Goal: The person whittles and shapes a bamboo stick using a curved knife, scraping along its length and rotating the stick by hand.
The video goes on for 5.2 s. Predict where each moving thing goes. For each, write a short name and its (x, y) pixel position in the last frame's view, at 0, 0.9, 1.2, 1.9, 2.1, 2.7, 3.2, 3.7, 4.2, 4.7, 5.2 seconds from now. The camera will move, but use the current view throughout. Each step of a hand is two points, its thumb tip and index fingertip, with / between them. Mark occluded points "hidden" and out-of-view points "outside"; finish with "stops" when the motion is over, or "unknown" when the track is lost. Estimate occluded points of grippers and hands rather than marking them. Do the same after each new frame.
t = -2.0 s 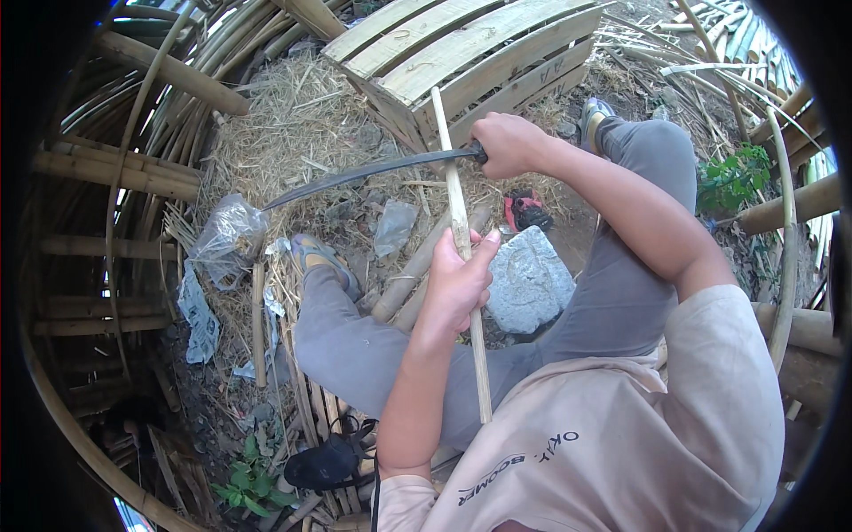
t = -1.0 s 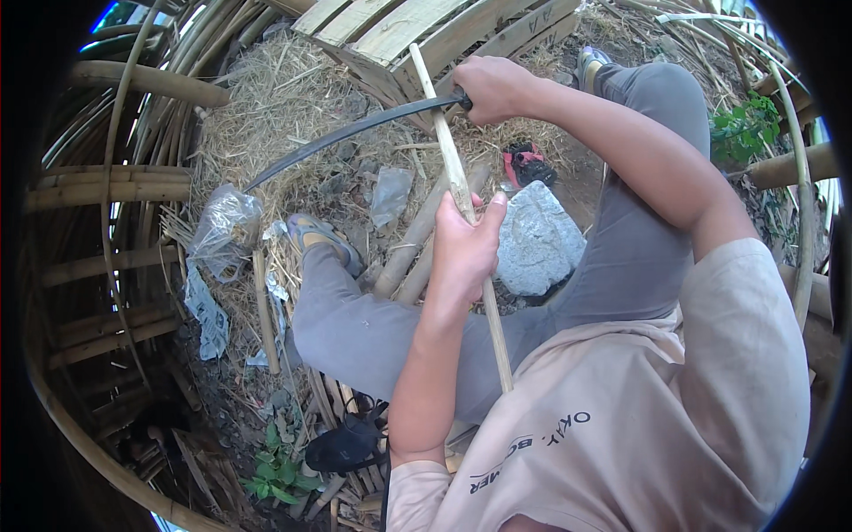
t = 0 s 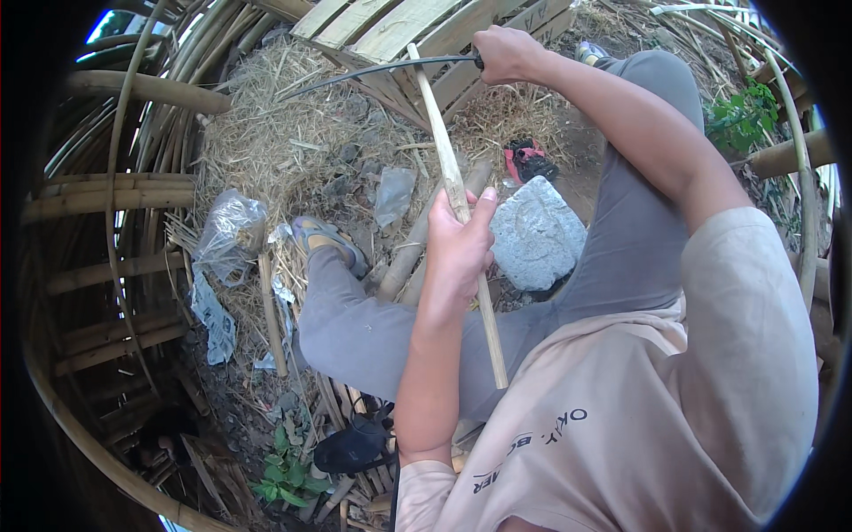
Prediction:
pale bamboo stick: (458, 199) (456, 200) (439, 190) (435, 188) (442, 189) (441, 193) (443, 202) (447, 200) stops
long curved dark knife: (383, 66) (380, 71) (360, 163) (368, 86) (348, 142) (361, 172) (362, 94) (359, 189) (371, 98) (356, 177) (369, 100)
left hand: (493, 190)/(473, 199) (488, 200)/(465, 205) (461, 204)/(441, 206) (450, 208)/(438, 209) (454, 200)/(445, 204) (471, 203)/(453, 209) (472, 195)/(452, 202) (479, 191)/(462, 200) unknown
right hand: (487, 70)/(487, 59) (483, 79)/(483, 67) (482, 131)/(477, 120) (483, 96)/(483, 85) (480, 130)/(475, 122) (476, 131)/(470, 116) (484, 97)/(481, 87) (489, 148)/(477, 133) (492, 97)/(491, 85) (483, 138)/(472, 125) (486, 92)/(486, 77)

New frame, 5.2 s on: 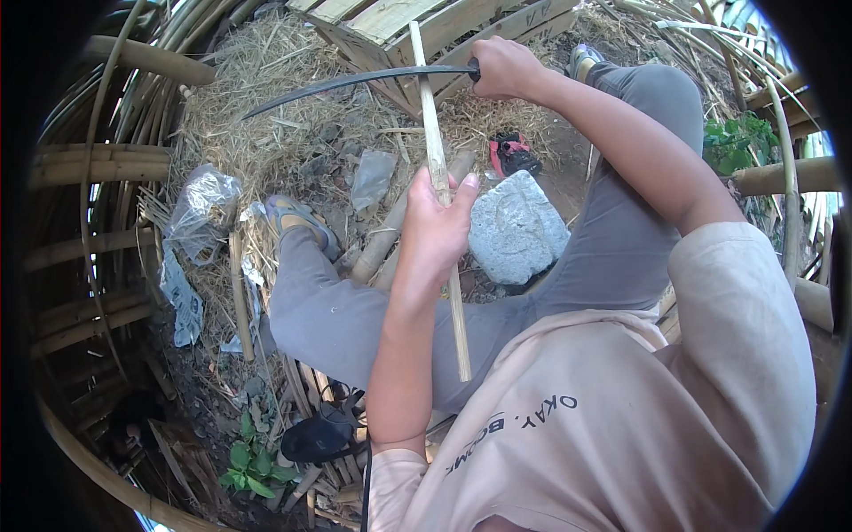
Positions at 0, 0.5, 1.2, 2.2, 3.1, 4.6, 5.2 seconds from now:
pale bamboo stick: (441, 185) (434, 188) (436, 170) (435, 169) (445, 165) (426, 172) (428, 172)
long curved dark knife: (362, 77) (392, 28) (363, 165) (401, 52) (356, 179) (343, 143) (348, 120)
left hand: (475, 175)/(455, 181) (468, 169)/(452, 179) (460, 193)/(433, 189) (459, 191)/(433, 189) (465, 198)/(445, 195) (456, 191)/(428, 189) (461, 183)/(429, 183)
right hand: (483, 80)/(485, 66) (498, 59)/(502, 52) (494, 142)/(485, 130) (513, 82)/(516, 70) (496, 151)/(485, 133) (476, 113)/(471, 96) (475, 111)/(470, 96)

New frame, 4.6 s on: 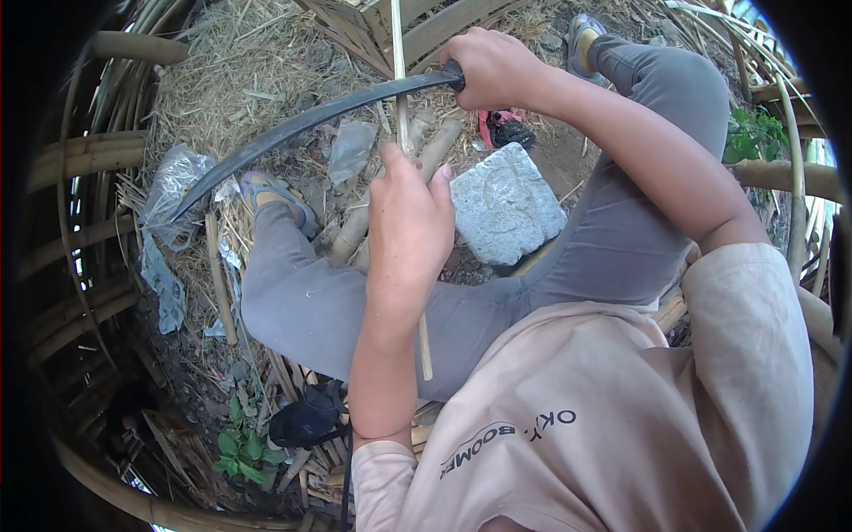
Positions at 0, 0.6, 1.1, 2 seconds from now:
pale bamboo stick: (406, 149) (408, 149) (438, 154) (419, 156)
long curved dark knife: (314, 117) (319, 92) (346, 94) (313, 118)
left hand: (441, 171)/(409, 168) (446, 162)/(410, 161) (489, 155)/(462, 155) (462, 154)/(431, 165)
right hand: (465, 82)/(460, 63) (464, 79)/(458, 63) (487, 78)/(481, 61) (471, 107)/(467, 89)

